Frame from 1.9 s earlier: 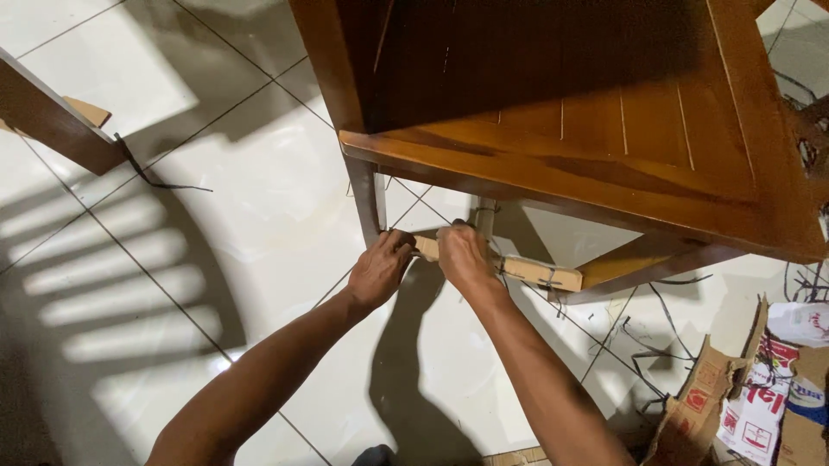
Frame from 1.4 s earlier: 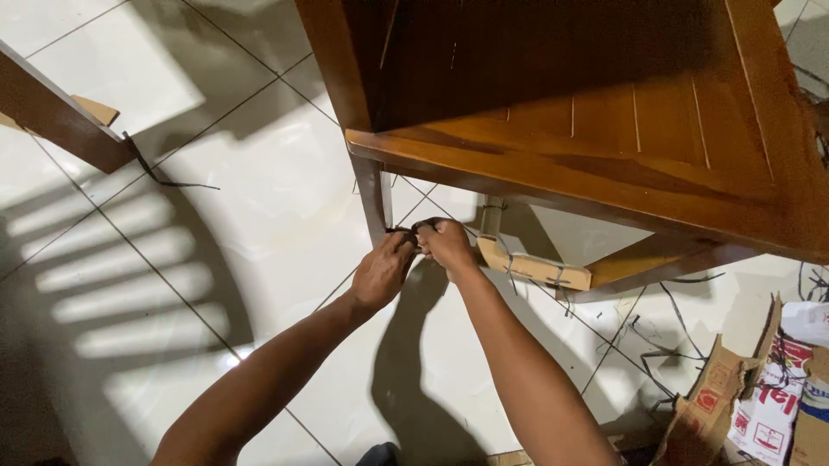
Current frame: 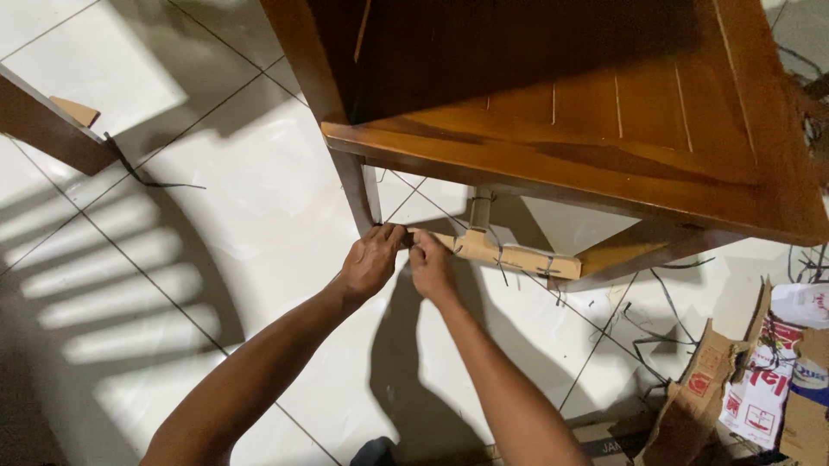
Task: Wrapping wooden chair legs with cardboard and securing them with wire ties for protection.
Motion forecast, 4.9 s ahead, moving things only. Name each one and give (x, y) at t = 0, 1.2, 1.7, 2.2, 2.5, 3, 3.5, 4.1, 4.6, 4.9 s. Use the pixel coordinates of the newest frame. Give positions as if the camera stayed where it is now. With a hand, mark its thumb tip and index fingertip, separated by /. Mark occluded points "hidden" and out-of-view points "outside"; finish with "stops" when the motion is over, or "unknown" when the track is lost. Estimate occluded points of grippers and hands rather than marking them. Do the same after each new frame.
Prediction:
black plastic tie: (407, 237) (407, 246) (408, 243) (407, 240) (405, 239) (402, 238) (417, 251) stops
left hand: (396, 243)/(400, 241) (401, 234)/(397, 237) (399, 246)/(399, 231) (395, 257)/(406, 231) (400, 256)/(404, 243) (382, 250)/(381, 248) (412, 253)/(410, 252) (414, 228)/(410, 223) (410, 229)/(405, 226) (409, 223)/(410, 229)
right hand: (416, 246)/(409, 245) (413, 251)/(410, 252) (416, 247)/(406, 254) (412, 247)/(406, 249) (413, 250)/(408, 252) (423, 250)/(419, 247) (416, 272)/(414, 259) (415, 276)/(414, 280) (416, 277)/(416, 287) (412, 274)/(414, 275)

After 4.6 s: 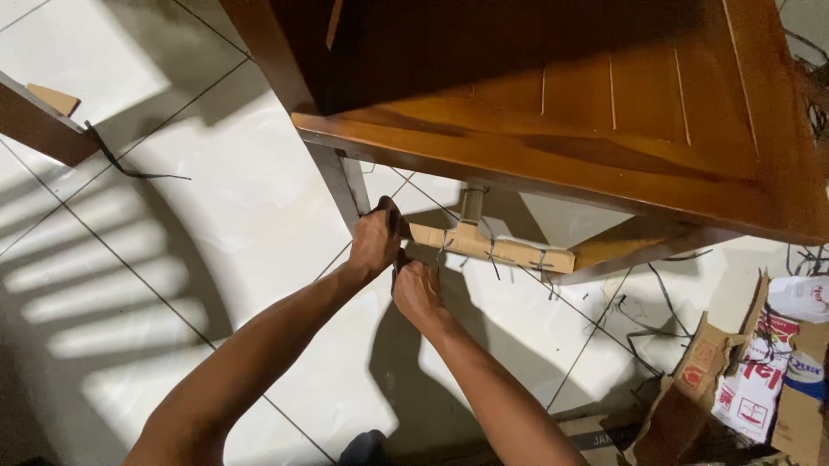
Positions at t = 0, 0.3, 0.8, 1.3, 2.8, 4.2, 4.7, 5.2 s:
black plastic tie: (400, 243) (400, 240) (401, 238) (401, 235) (400, 223) (401, 230) stops
left hand: (397, 223)/(393, 220) (396, 217)/(397, 223) (391, 240)/(395, 216) (385, 240)/(388, 216) (387, 244)/(379, 229) (391, 244)/(392, 245) (388, 241)/(389, 245) (379, 242)/(378, 246)
right hand: (404, 271)/(404, 282) (400, 269)/(402, 270) (402, 274)/(401, 260) (410, 259)/(404, 253) (395, 235)/(392, 236) (399, 243)/(393, 239) (402, 240)/(395, 237) (406, 242)/(407, 241)

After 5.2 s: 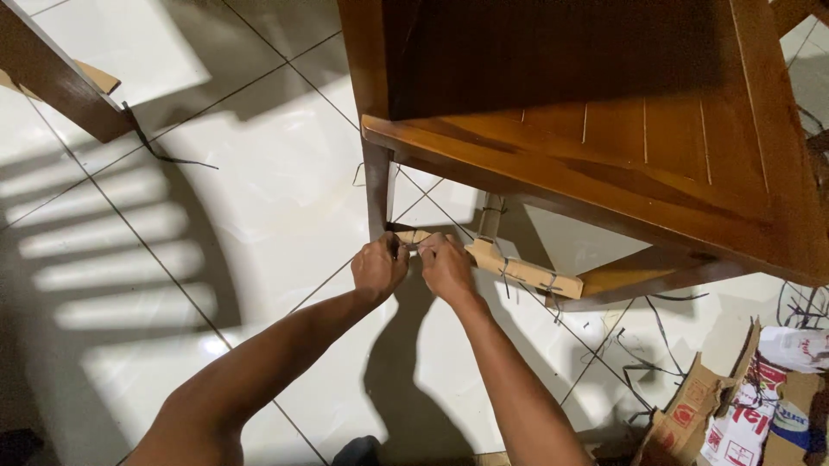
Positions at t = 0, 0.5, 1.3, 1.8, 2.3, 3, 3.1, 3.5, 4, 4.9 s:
brown cardboard piece with blue logo: (789, 425) (789, 425) (789, 425) (789, 425) (789, 425) (789, 425) (789, 425) (789, 425) (734, 404) (632, 370)
black plastic tie: (414, 243) (414, 240) (416, 244) (418, 247) (434, 244) stops
left hand: (400, 248)/(397, 251) (400, 252)/(399, 251) (407, 253)/(408, 244) (401, 261)/(403, 246) (493, 299)/(492, 293) (617, 339)/(611, 336) (635, 354)/(630, 350) (692, 407)/(679, 402) (671, 441)/(671, 431) (698, 409)/(703, 402)
right hand: (425, 250)/(425, 250) (429, 239)/(426, 238) (430, 250)/(425, 250) (433, 266)/(424, 257) (565, 302)/(562, 290) (732, 378)/(739, 367) (780, 399)/(781, 402) outside/(767, 465) (766, 455)/(798, 459) outside/(782, 407)

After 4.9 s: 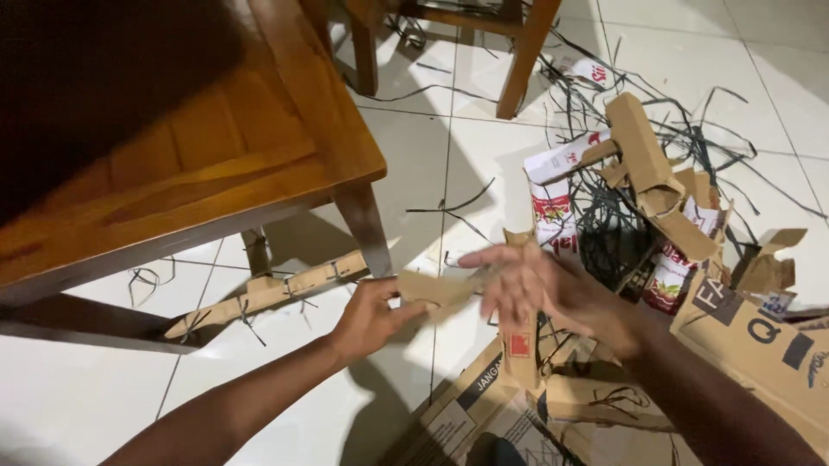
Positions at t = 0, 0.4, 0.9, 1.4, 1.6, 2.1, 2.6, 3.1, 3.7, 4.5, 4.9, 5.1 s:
brown cardboard piece with blue logo: (438, 293) (372, 245) (359, 241) (359, 241) (355, 233) (361, 238) (366, 240) (365, 236) (360, 226) (347, 270) stops
left hand: (433, 307)/(438, 297) (367, 259)/(364, 257) (366, 242)/(344, 239) (358, 257)/(337, 269) (383, 255)/(357, 244) (393, 253)/(374, 233) (370, 261)/(356, 263) (369, 259)/(340, 264) (372, 261)/(360, 244) (366, 299)/(352, 278) (372, 269)/(354, 247) (369, 273)/(351, 248)
right hand: (515, 254)/(463, 267) (380, 241)/(404, 217) (350, 235)/(367, 192) (348, 250)/(369, 237) (346, 246)/(364, 232) (362, 255)/(372, 218) (374, 244)/(385, 230) (350, 257)/(364, 220) (344, 247)/(362, 210) (344, 281)/(357, 245) (333, 285)/(351, 234) (354, 293)/(379, 279)

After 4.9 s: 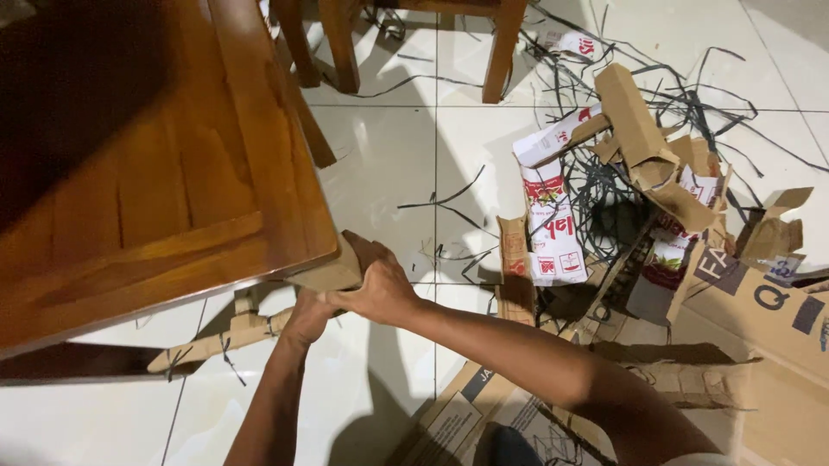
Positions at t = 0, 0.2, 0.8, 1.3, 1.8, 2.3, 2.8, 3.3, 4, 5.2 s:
brown cardboard piece with blue logo: (332, 272) (333, 273) (352, 286) (351, 286) (353, 289) (353, 288) (347, 289) (352, 288) (339, 292) (336, 289)
black plastic tie: (448, 207) (448, 207) (448, 207) (474, 215) (448, 213) (374, 224) (356, 275) (345, 286) (284, 342) (343, 296)
white cardboard with red print: (552, 223) (552, 223) (571, 227) (592, 214) stops
left hand: (360, 271)/(342, 250) (358, 276)/(339, 251) (344, 298)/(353, 269) (355, 291)/(341, 263) (351, 299)/(337, 268) (365, 286)/(350, 255) (371, 282)/(369, 269) (366, 284)/(361, 269) (285, 307)/(317, 319) (342, 297)/(360, 298)
right hand: (314, 295)/(330, 240) (338, 300)/(364, 283) (506, 277)/(512, 260) (522, 263)/(521, 251) (482, 191)/(485, 186) (397, 242)/(387, 237) (336, 311)/(338, 253) (338, 317)/(328, 293) (339, 295)/(327, 267) (367, 277)/(366, 273)

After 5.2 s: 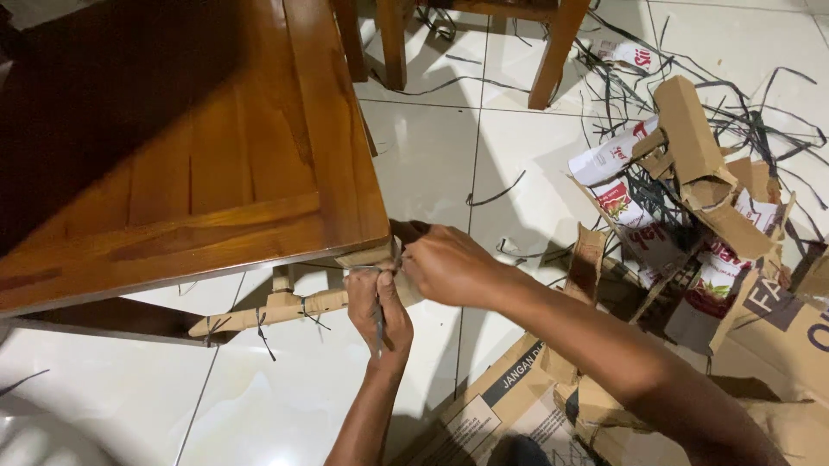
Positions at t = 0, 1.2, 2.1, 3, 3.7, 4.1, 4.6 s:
black plastic tie: (381, 274) (368, 302) (381, 286) (377, 265) (389, 259) stops
left hand: (380, 275)/(396, 278) (381, 270)/(406, 282) (401, 279)/(403, 292) (356, 271)/(375, 285) (371, 227)/(364, 228) (393, 197)/(403, 180) (415, 192)/(428, 178)
right hand: (405, 259)/(404, 255) (405, 313)/(394, 308) (382, 273)/(378, 271) (412, 264)/(394, 257) (416, 249)/(411, 259) (412, 241)/(399, 237) (420, 253)/(413, 263)

